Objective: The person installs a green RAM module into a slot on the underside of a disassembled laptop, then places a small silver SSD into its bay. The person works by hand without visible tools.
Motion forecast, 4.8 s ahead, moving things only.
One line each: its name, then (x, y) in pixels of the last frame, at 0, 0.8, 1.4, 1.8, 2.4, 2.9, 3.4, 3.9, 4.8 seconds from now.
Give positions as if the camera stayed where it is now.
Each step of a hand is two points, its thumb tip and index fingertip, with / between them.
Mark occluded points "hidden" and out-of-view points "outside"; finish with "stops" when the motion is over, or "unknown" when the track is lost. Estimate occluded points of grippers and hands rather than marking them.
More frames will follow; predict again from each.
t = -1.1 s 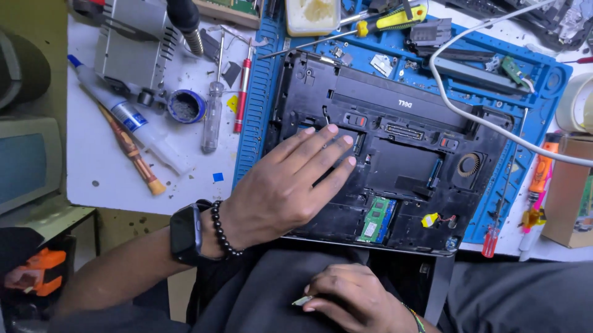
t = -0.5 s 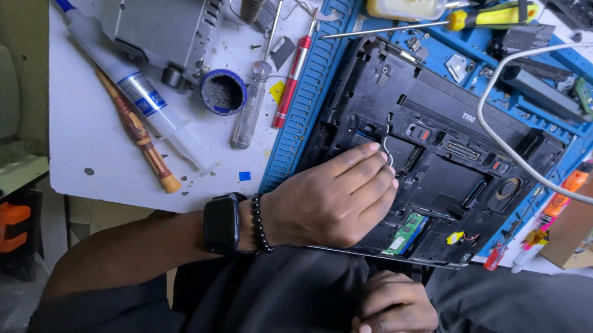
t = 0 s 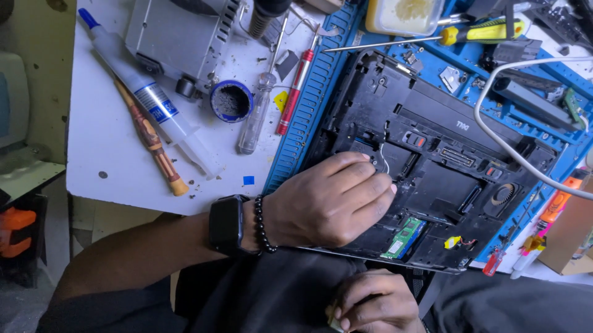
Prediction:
small silver circuit card (SSD): (335, 322) (373, 324) outside outside (442, 258) (419, 163) (415, 162) (414, 163) (410, 157)
thin black and white antenna wires: (382, 151) (394, 156) (399, 158) (394, 159) (376, 154) hidden hidden hidden hidden
left hand: (390, 196)/(389, 190) (383, 180)/(394, 176) (385, 183)/(398, 178) (386, 183)/(394, 180) (386, 182)/(380, 178) (380, 180)/(369, 181) (402, 166)/(414, 161) (429, 170)/(420, 160) (406, 147)/(399, 165)
right hand: (353, 323)/(343, 325) outside/(398, 323) outside outside (433, 283)/(465, 257) (401, 178)/(426, 158) (400, 181)/(445, 162) (421, 185)/(447, 158) (471, 225)/(509, 197)

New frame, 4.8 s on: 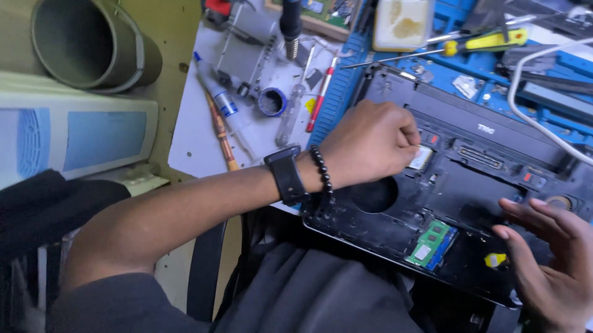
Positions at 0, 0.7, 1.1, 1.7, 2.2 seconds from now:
left hand: (410, 145)/(405, 161) (405, 148)/(394, 172) (403, 146)/(408, 164) (395, 153)/(388, 165) (395, 144)/(393, 155)
right hand: (498, 234)/(535, 202) (499, 220)/(525, 199) (500, 222)/(529, 201) (501, 218)/(530, 204) (496, 219)/(527, 205)

